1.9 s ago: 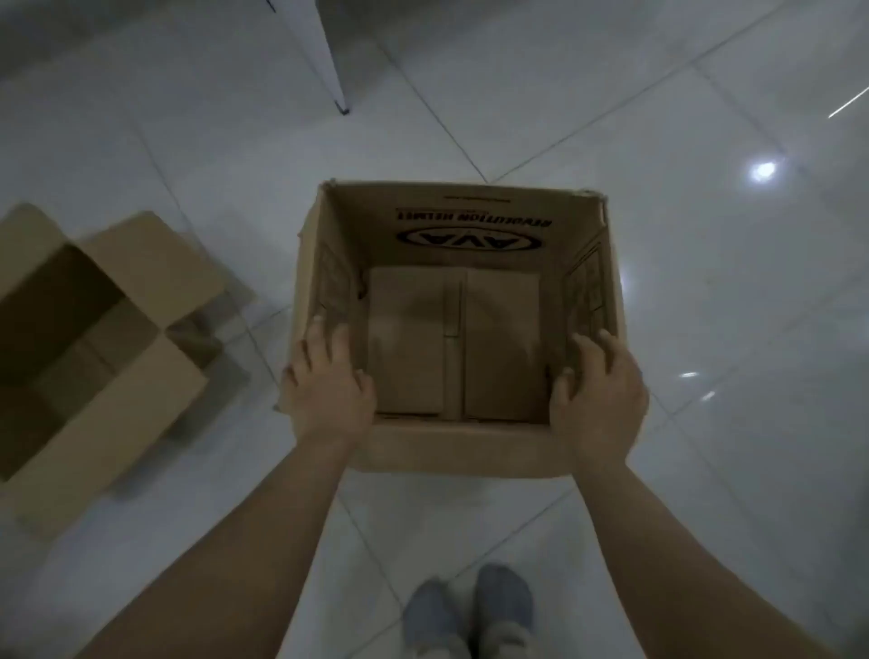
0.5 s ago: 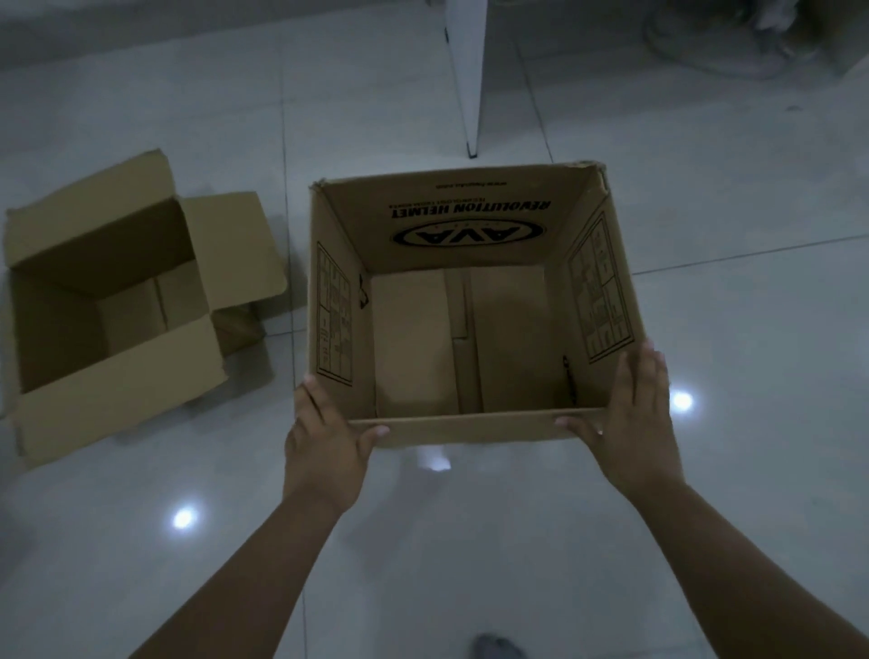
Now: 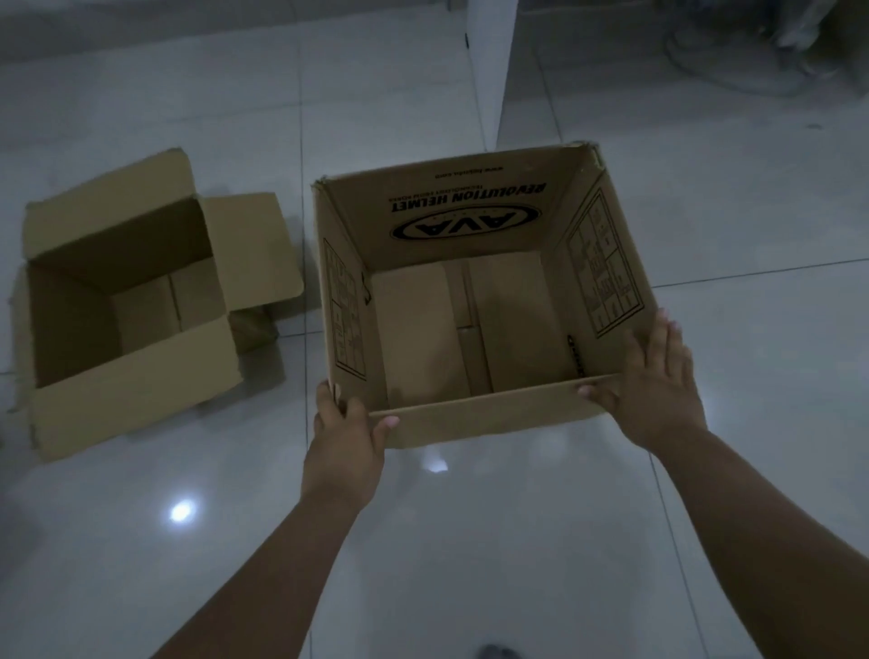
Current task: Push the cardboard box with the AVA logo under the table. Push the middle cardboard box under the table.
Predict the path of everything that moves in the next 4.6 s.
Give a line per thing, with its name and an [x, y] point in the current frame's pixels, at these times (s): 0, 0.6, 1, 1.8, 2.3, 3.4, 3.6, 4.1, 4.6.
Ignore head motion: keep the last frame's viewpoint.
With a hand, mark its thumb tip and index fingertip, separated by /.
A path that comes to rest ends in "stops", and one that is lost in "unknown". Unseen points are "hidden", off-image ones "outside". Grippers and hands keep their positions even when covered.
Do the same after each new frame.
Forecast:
large AVA logo cardboard box: [478, 292] [514, 314] stops
medium plain brown cardboard box: [136, 296] [136, 296] [136, 296] [165, 337] [203, 364] [312, 322] stops
left hand: [388, 413]/[361, 412] [83, 460]/[111, 453] [54, 400]/[73, 382] [76, 423]/[78, 427] [68, 459]/[60, 426] outside outside outside outside
right hand: [580, 382]/[636, 324] [254, 472]/[261, 434] [150, 370]/[158, 355] [148, 406]/[159, 397] [161, 440]/[195, 377] outside outside outside outside

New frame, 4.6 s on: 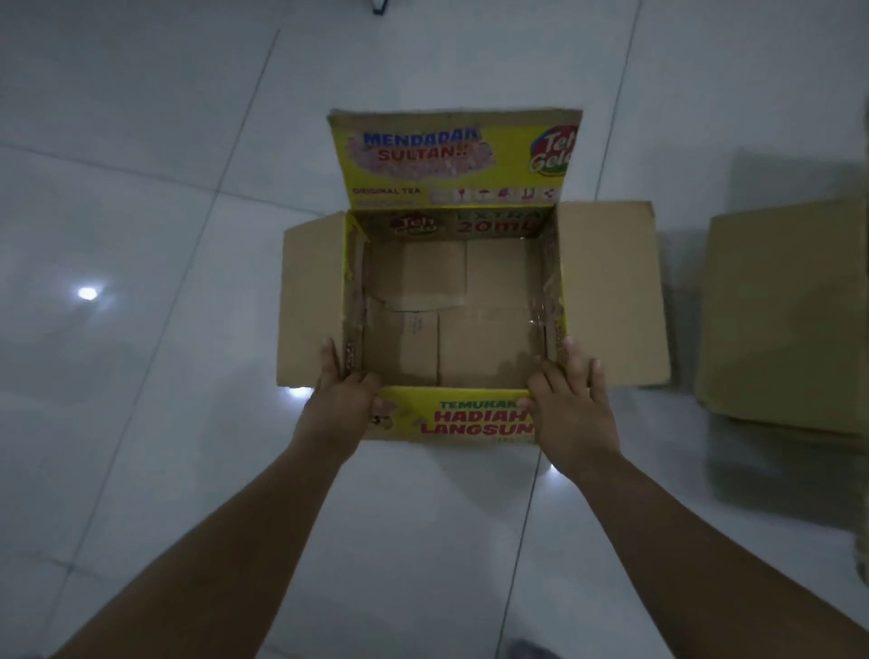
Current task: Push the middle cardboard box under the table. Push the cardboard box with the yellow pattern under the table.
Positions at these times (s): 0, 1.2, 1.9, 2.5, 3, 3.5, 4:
medium plain brown cardboard box: [794, 319] [794, 319] [794, 319] [794, 319] [688, 344] [757, 356] [761, 361]
small yellow printed cardboard box: [452, 299] [464, 247] [449, 255] stops
left hand: [370, 398]/[372, 382] [358, 314]/[364, 271] [470, 236]/[471, 247] outside outside/[788, 350] [858, 344]/[749, 342] outside
right hand: [523, 396]/[539, 389] [520, 349]/[530, 350] outside outside outside outside outside

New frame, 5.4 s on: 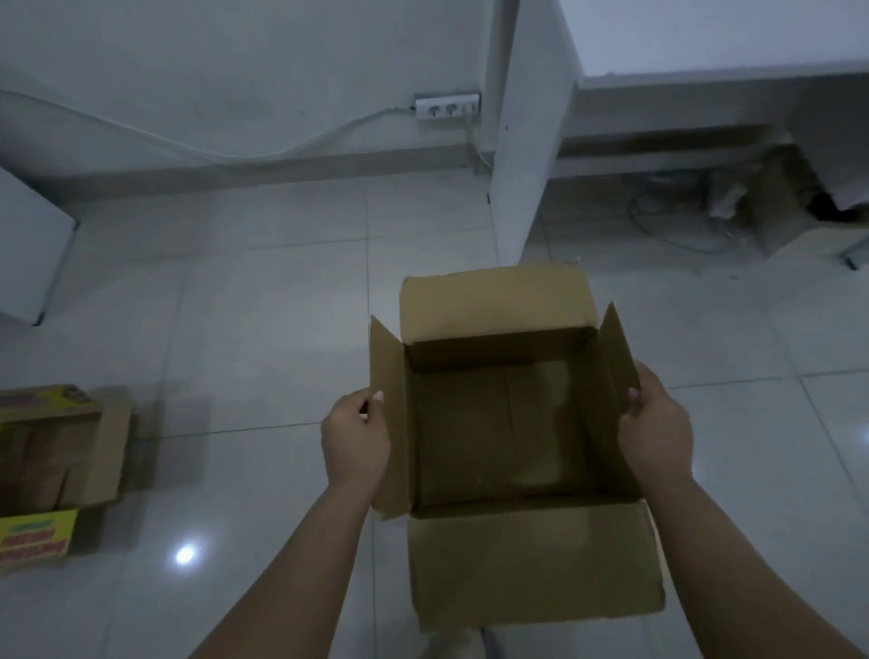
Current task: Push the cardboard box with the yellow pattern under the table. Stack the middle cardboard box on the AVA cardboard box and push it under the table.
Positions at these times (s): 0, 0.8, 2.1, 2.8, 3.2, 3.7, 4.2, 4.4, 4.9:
medium plain brown cardboard box: [513, 428] [525, 383] [498, 406] [523, 392] stops
left hand: [373, 390]/[375, 387] [415, 344]/[424, 354] [416, 394]/[396, 370] [323, 451]/[310, 433] [31, 537]/[40, 522] outside outside outside outside
right hand: [639, 398]/[630, 363] [621, 321]/[608, 303] [577, 398]/[588, 351] [436, 435]/[434, 393] [158, 480]/[165, 438] outside/[6, 444] [20, 469]/[39, 444] [62, 460]/[79, 434] [100, 448]/[133, 428]

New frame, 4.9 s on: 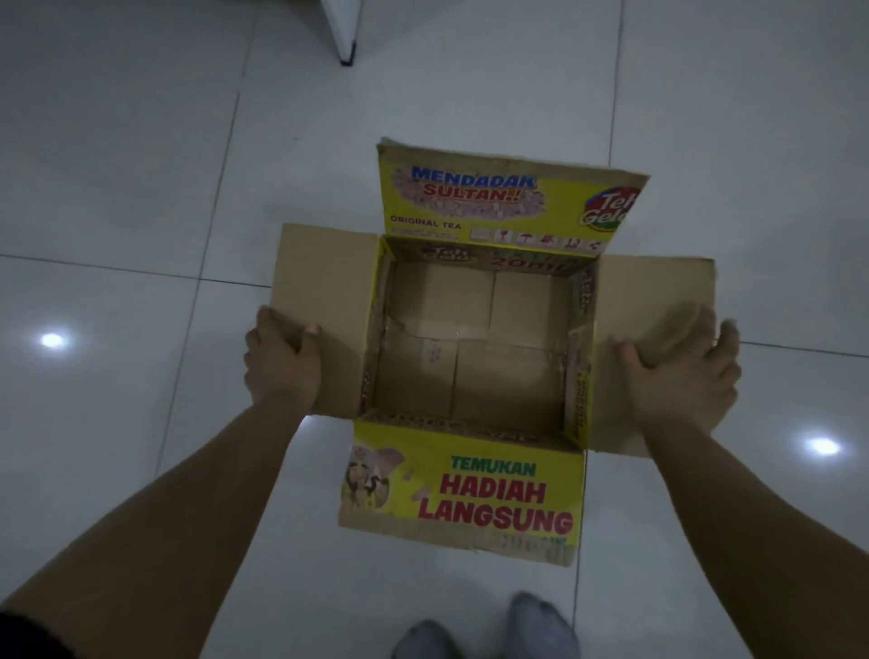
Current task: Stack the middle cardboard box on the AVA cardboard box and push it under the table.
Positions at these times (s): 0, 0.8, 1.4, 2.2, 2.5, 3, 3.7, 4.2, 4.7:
small yellow printed cardboard box: [478, 342] [540, 324] hidden hidden hidden outside outside outside outside
left hand: [308, 326]/[260, 310] [274, 290]/[237, 185] unknown
right hand: [621, 339]/[715, 311] [804, 307]/[864, 191] unknown

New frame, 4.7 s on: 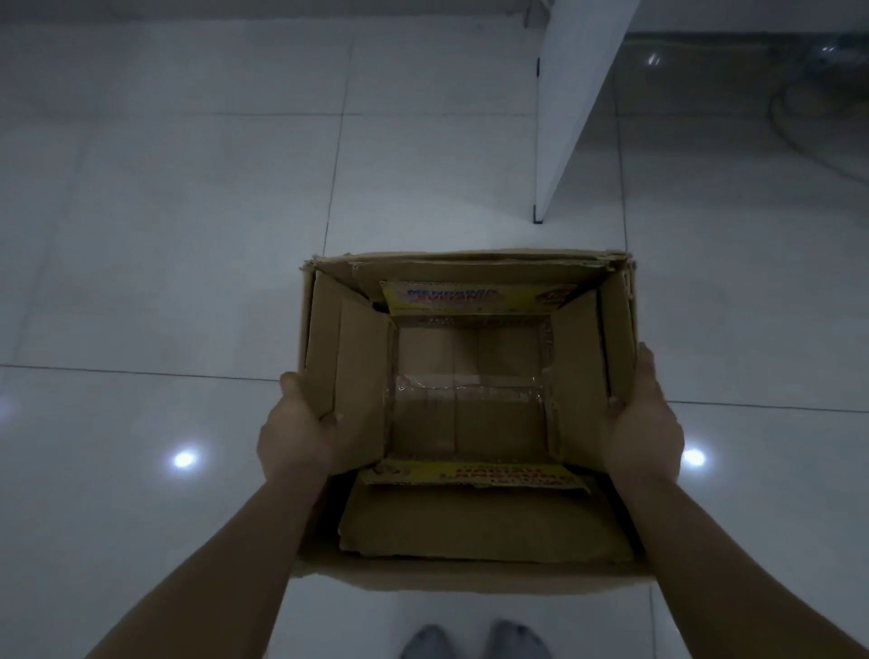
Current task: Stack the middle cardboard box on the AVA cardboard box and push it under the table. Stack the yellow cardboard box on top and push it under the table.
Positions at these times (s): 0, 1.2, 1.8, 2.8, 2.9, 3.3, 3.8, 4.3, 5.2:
large AVA logo cardboard box: [471, 419] [392, 167] [399, 78] outside outside outside outside outside outside
medium plain brown cardboard box: [471, 408] [381, 132] [390, 40] outside outside outside outside outside outside
small yellow printed cardboard box: [471, 387] [382, 126] [392, 39] outside outside outside outside outside outside
left hand: [336, 416]/[299, 389] [275, 142]/[237, 63] [293, 46]/outside [332, 64]/outside [341, 44]/outside [369, 11]/outside [370, 26]/outside outside outside
right hand: [622, 403]/[647, 342] [511, 133]/[519, 57] [501, 48]/outside [437, 8]/[519, 8] outside outside outside [443, 22]/[443, 12] outside

